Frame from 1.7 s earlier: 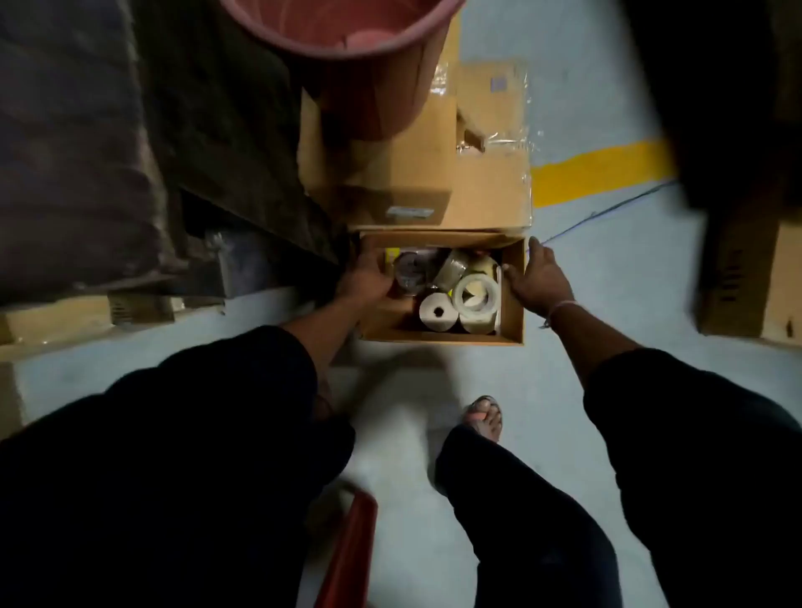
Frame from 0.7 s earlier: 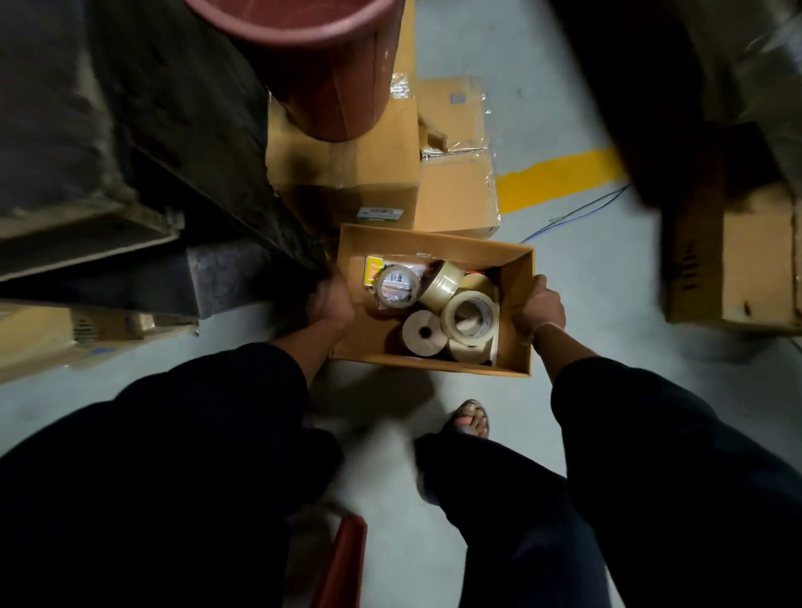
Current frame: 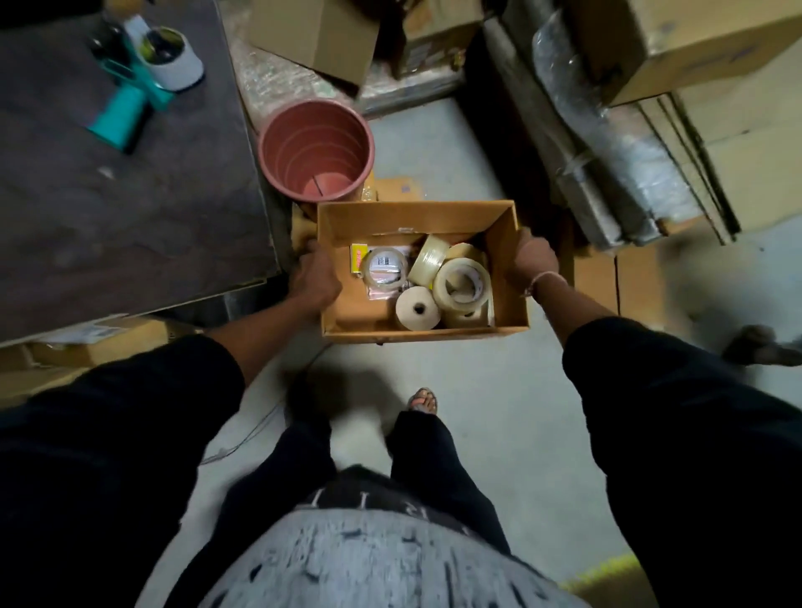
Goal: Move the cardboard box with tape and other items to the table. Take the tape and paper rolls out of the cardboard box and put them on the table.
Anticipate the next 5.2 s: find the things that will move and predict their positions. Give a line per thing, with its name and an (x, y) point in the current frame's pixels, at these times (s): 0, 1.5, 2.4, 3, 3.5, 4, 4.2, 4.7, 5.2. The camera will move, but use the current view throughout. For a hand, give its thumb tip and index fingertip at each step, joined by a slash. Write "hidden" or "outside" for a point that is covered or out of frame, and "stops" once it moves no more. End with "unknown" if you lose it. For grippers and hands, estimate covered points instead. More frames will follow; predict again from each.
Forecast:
open cardboard box: (422, 271) (40, 211) outside outside outside outside stops
clear tape roll: (429, 261) (429, 261) (429, 261) (429, 261) (429, 261) (152, 214) (130, 211) (10, 167) outside
left hand: (333, 281)/(318, 251) outside outside outside outside outside outside outside outside
right hand: (510, 255)/(523, 244) (224, 161)/(228, 124) (9, 121)/(6, 101) (38, 126)/(48, 112) outside outside outside outside outside

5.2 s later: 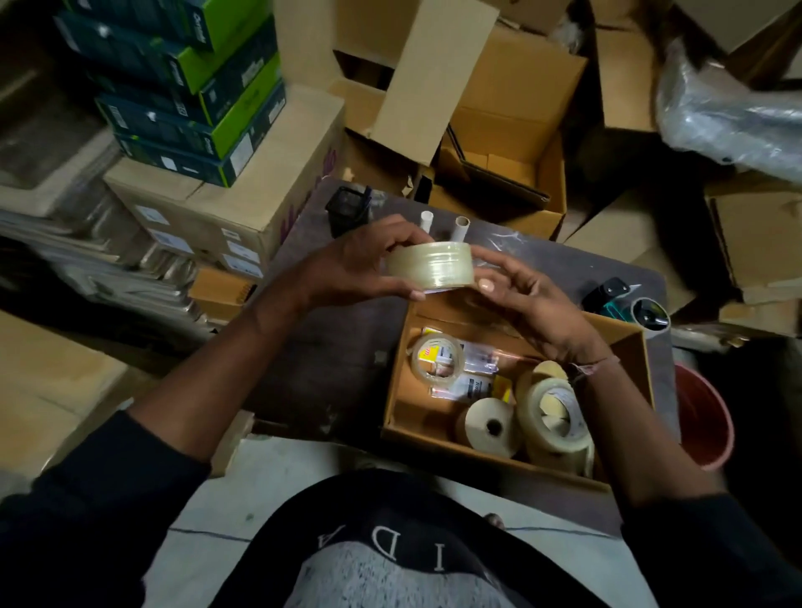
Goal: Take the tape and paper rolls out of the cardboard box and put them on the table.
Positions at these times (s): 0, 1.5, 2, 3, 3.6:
clear tape roll: (430, 266) (324, 274) stops
clear tape roll: (554, 415) (554, 415) (554, 415) (514, 369) (428, 251)
left hand: (423, 295)/(428, 249) (473, 274)/(472, 275) (489, 305)/(487, 303) (502, 312)/(494, 307) (401, 238)/(391, 251)
right hand: (485, 293)/(472, 256) (526, 361)/(520, 358) (495, 421)/(488, 401) (538, 362)/(536, 348) (497, 247)/(492, 256)

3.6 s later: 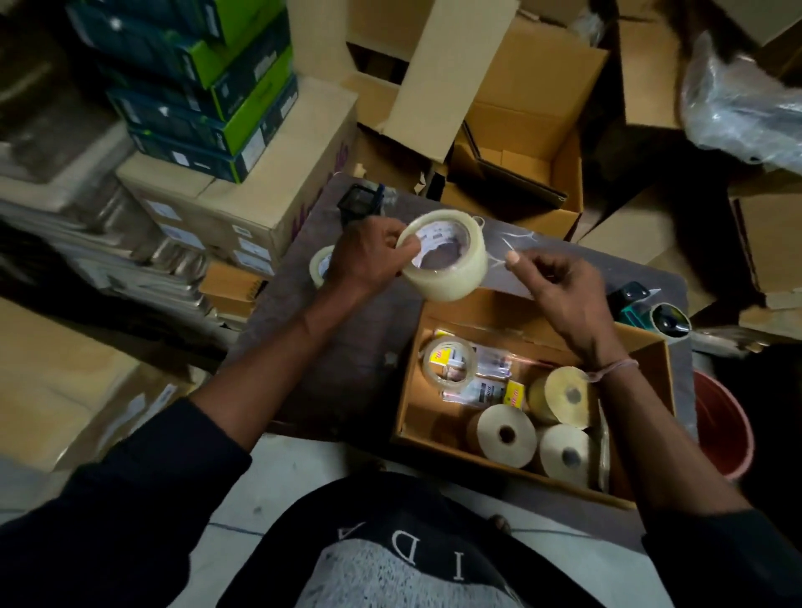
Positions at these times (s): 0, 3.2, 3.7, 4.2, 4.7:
clear tape roll: (442, 253) (335, 254) stops
white paper roll: (504, 435) (496, 420) (499, 386) (422, 302) (324, 345)
yellowish paper roll: (564, 396) (550, 389) (552, 347) (501, 270) (362, 266)
left hand: (416, 241)/(405, 254) (524, 451)/(498, 412) (531, 414)/(513, 356) (449, 300)/(413, 255) (353, 340)/(314, 316)
right hand: (516, 253)/(510, 261) (546, 426)/(550, 354) (532, 385)/(543, 313) (492, 293)/(513, 213) (358, 296)/(376, 235)

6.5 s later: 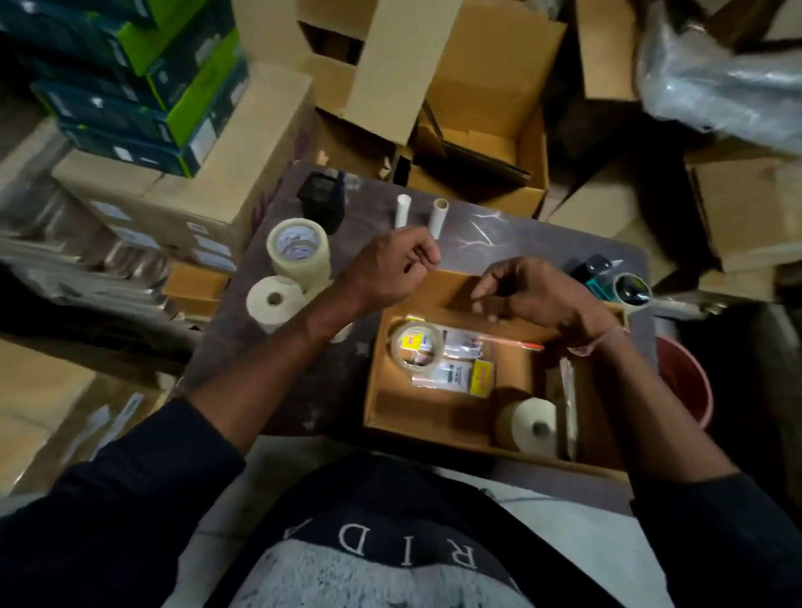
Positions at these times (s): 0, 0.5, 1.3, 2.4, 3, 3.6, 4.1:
white paper roll: (533, 426) (527, 424) (516, 384) (318, 290) (323, 285) stops
thin clear tape roll: (416, 346) (416, 346) (416, 346) (416, 346) (416, 346) (414, 344) (450, 331)
left hand: (416, 266)/(431, 262) (459, 368)/(466, 353) (450, 333)/(463, 317) (254, 273)/(259, 267) (330, 227)/(336, 222) (422, 251)/(423, 252) (427, 249)/(422, 241)
right hand: (487, 309)/(479, 301) (535, 421)/(526, 404) (515, 397)/(514, 351) (316, 314)/(308, 248) (407, 271)/(405, 260) (422, 383)/(426, 357) (473, 355)/(470, 343)

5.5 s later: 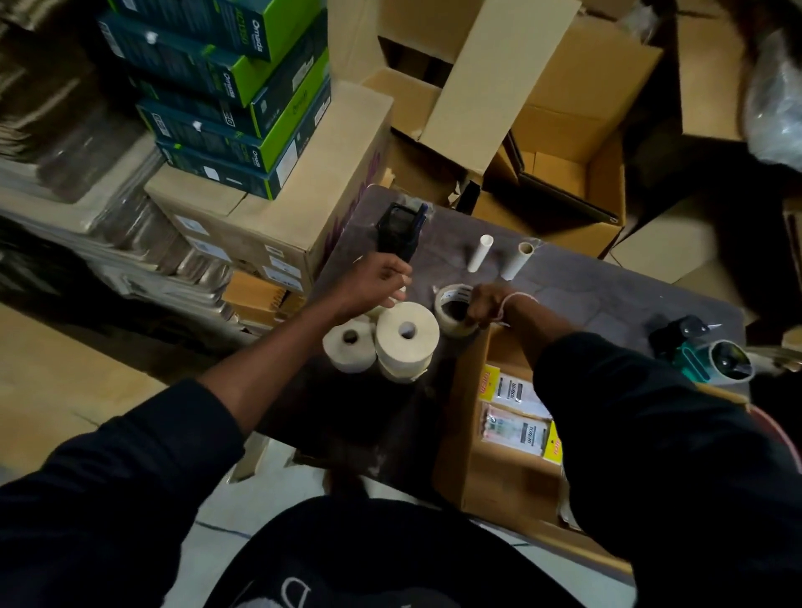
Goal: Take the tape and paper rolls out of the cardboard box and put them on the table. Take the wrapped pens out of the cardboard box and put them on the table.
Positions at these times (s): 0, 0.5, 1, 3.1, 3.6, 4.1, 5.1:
plastic-wrapped pen packet: (516, 392) (516, 392) (507, 386) (505, 417) (513, 406) (521, 395) (460, 315)
orange pen: (597, 408) (597, 408) (597, 408) hidden hidden hidden (552, 269)
left hand: (404, 276)/(408, 272) (457, 282)/(464, 278) (533, 324)/(533, 314) (514, 441)/(518, 415) unknown

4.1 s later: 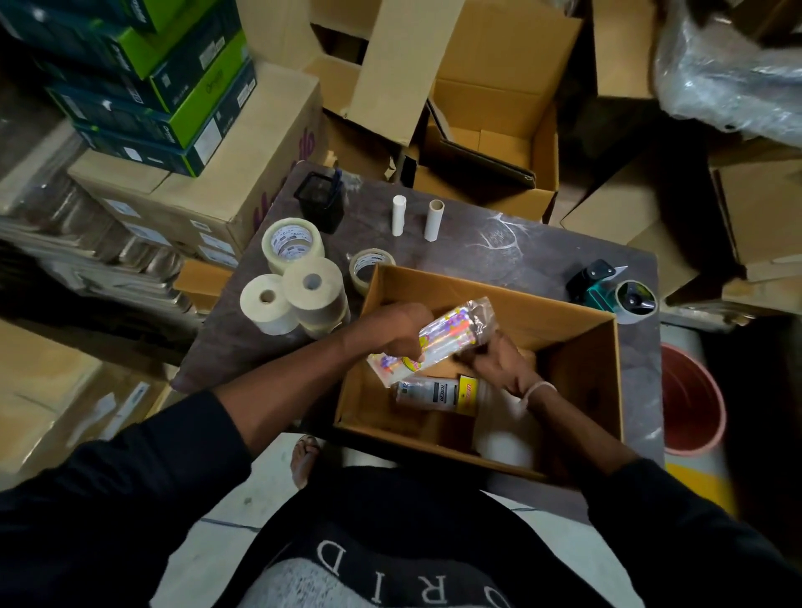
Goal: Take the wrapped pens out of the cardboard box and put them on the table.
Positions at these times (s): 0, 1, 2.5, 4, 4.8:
plastic-wrapped pen packet: (432, 341) (331, 252) (248, 247) (259, 226) (392, 212)
orange pen: hidden (389, 190) (341, 142) (330, 189) (330, 189)
left hand: (417, 374)/(414, 349) (321, 268)/(333, 255) (235, 249)/(241, 248) (239, 231)/(245, 229) (373, 225)/(371, 220)
right hand: (466, 355)/(462, 349) (357, 224)/(363, 198) (316, 143)/(319, 143) (336, 155)/(337, 160) (425, 182)/(429, 208)

